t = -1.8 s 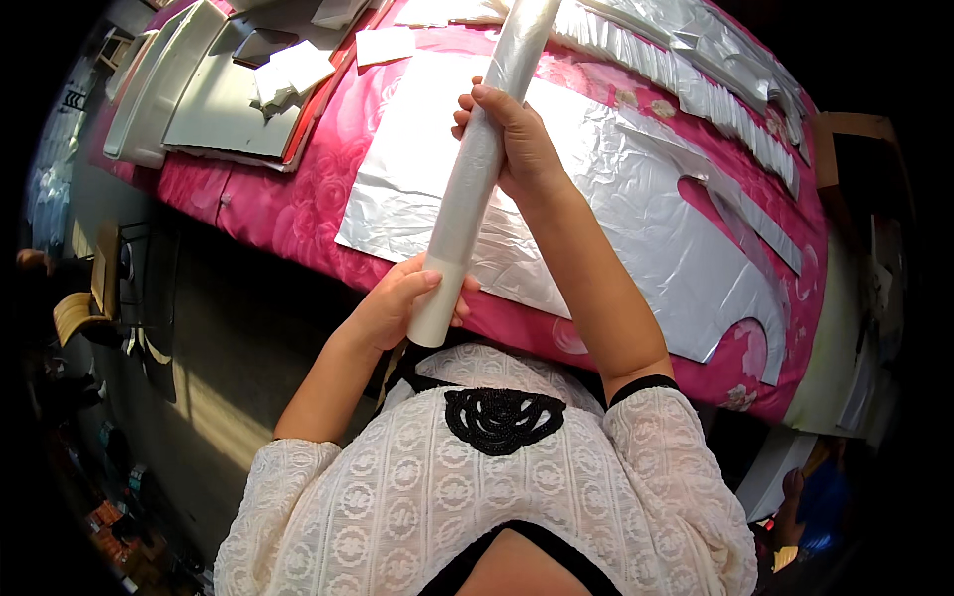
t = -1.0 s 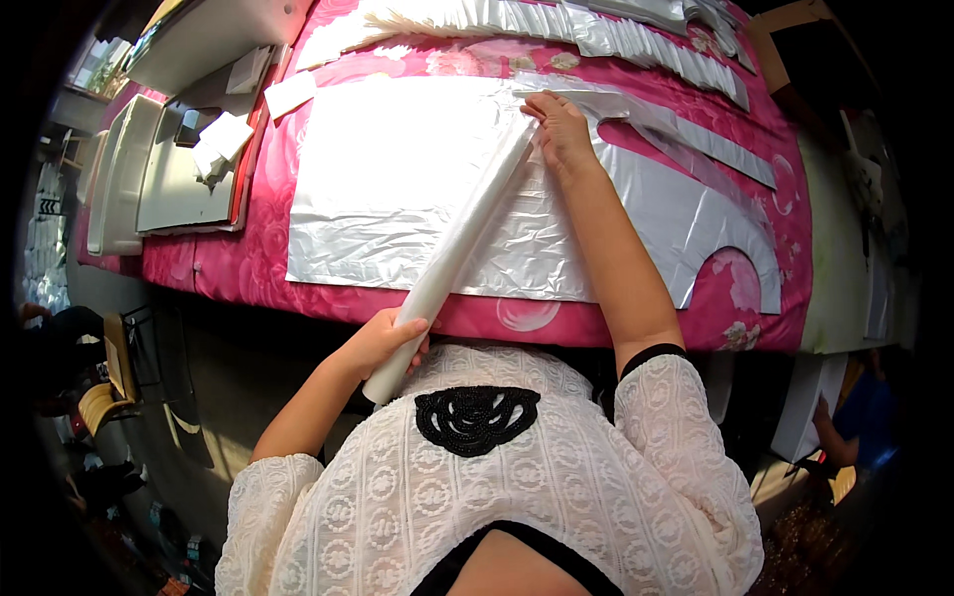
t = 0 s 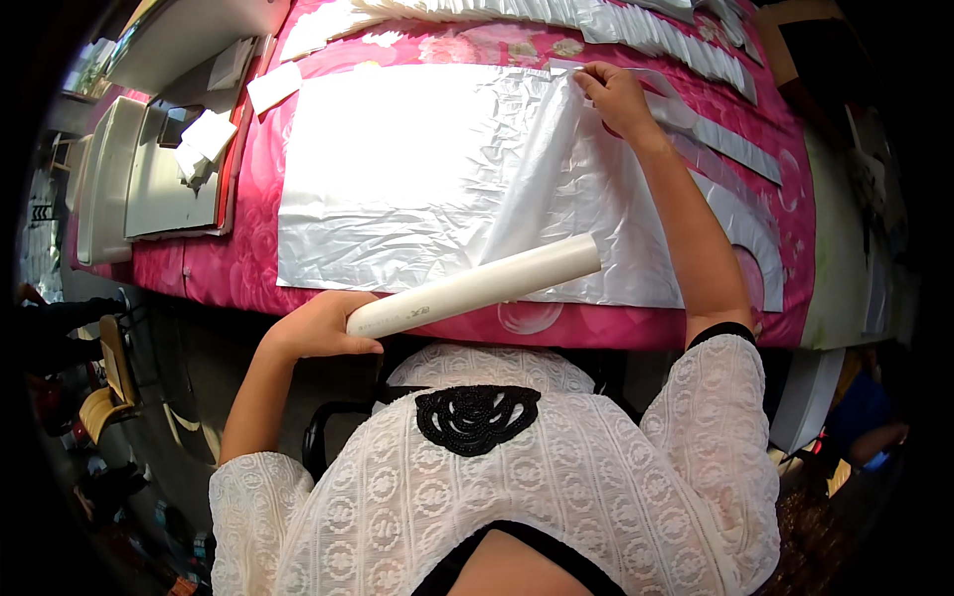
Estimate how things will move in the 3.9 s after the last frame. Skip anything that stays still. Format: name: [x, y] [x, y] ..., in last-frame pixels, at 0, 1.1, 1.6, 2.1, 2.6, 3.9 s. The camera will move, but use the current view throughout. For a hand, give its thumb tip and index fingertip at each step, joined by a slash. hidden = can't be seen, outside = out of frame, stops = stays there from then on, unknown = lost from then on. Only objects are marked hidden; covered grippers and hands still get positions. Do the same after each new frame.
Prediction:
white plastic pipe: [477, 286] [502, 229] [519, 203] [512, 114] stops
folded white plastic apron: [534, 171] [519, 173] [514, 173] [506, 222] [511, 221] [512, 193]
left hand: [378, 355]/[388, 316] [499, 357]/[532, 294] [514, 360]/[540, 306] [488, 337]/[503, 312] [488, 320]/[507, 259] [520, 245]/[512, 188]
right hand: [575, 76]/[575, 76] [527, 238]/[527, 207] [545, 213]/[543, 184] [543, 193]/[519, 165] [530, 260]/[511, 242] [535, 219]/[527, 184]

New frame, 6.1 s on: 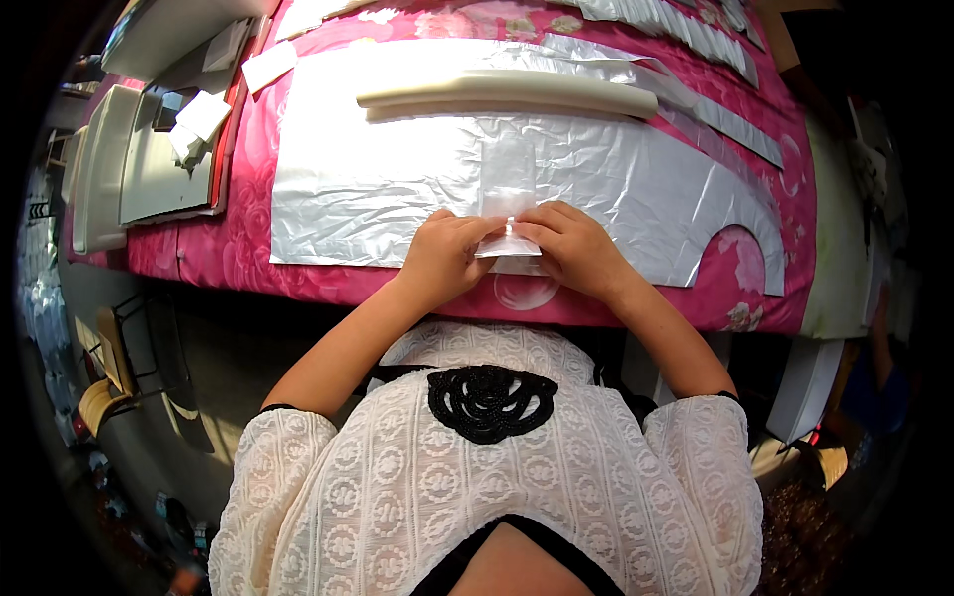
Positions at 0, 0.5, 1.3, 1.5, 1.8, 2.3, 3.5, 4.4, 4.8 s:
folded white plastic apron: [508, 212] [508, 212] [506, 189] [507, 187] [518, 183] [517, 185] [504, 60] [633, 35] [679, 52]
left hand: [486, 257]/[504, 223] [479, 233]/[499, 202] [491, 192]/[479, 164] [486, 190]/[469, 151] [529, 219]/[516, 154] [534, 232]/[504, 146] [362, 200]/[363, 182] [572, 32]/[586, 13] outside
right hand: [543, 242]/[521, 230] [533, 224]/[524, 217] [529, 197]/[536, 208] [530, 194]/[539, 206] [530, 190]/[540, 206] [546, 211]/[560, 192] [512, 64]/[513, 69] [646, 35]/[641, 32] [690, 51]/[686, 48]

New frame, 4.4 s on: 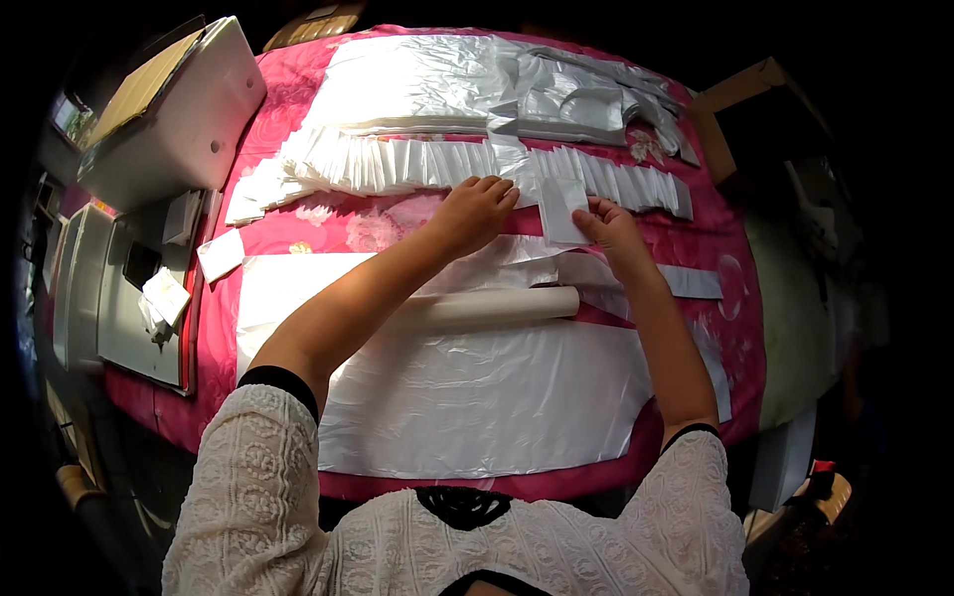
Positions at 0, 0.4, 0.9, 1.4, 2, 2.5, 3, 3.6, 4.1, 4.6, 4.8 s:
white plastic pipe: [447, 311] [447, 311] [447, 311] [447, 311] [447, 311] [447, 311] [447, 311] [447, 311] [447, 311] [445, 318] [440, 329]
folded white plastic apron: [563, 212] [612, 216] [662, 206] [697, 201] [633, 188] hidden hidden hidden hidden hidden hidden
row of folded white plastic aprons: [455, 164] [455, 164] [455, 164] [455, 164] [461, 168] [409, 170] [358, 173] [334, 172] stops
long white plastic strap: [508, 152] [515, 153] [513, 156] [438, 40] [445, 50] stops
left hand: [504, 216]/[516, 193] [499, 134]/[500, 128] [506, 196]/[519, 187] [391, 38]/[381, 57] [459, 193]/[461, 133] [416, 204]/[409, 141] [361, 206]/[351, 151] [342, 224]/[322, 128] [373, 207]/[366, 149] [399, 339]/[397, 298] [384, 352]/[388, 319]
right hand: [575, 213]/[572, 204] [622, 215]/[619, 207] unknown

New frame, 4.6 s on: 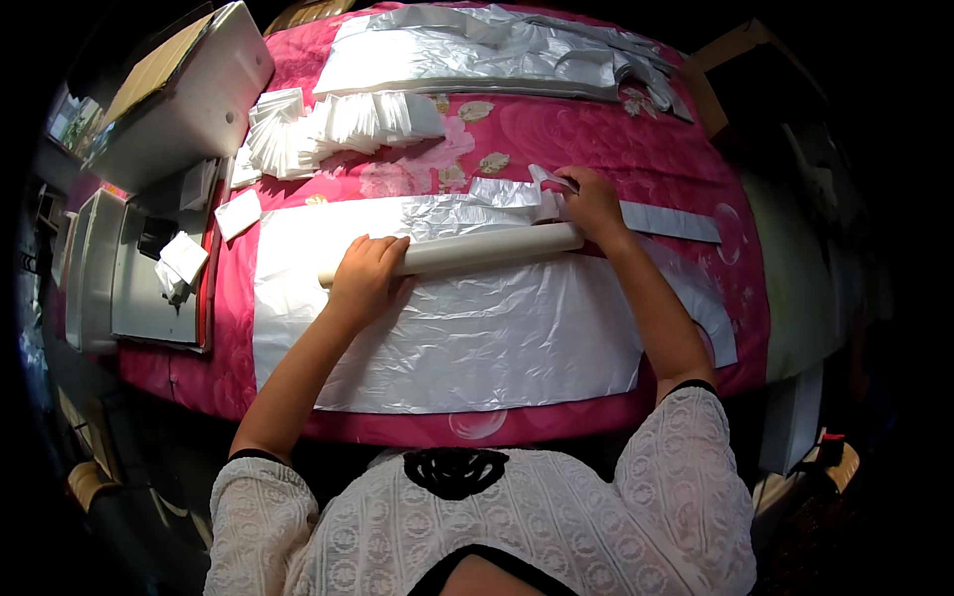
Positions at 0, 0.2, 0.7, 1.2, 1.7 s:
white plastic pipe: [452, 255] [445, 261] [434, 305] [455, 317] [484, 315]
flat white plastic apron with straps: [492, 301] [488, 291] [488, 278] stops
left hand: [409, 282]/[406, 241] [395, 296]/[398, 262] [376, 309]/[392, 284] [420, 293]/[437, 277] [467, 300]/[476, 256]
right hand: [569, 187]/[564, 172] [653, 187]/[654, 171] [650, 233]/[662, 225] [644, 261]/[653, 249] [720, 220]/[729, 209]

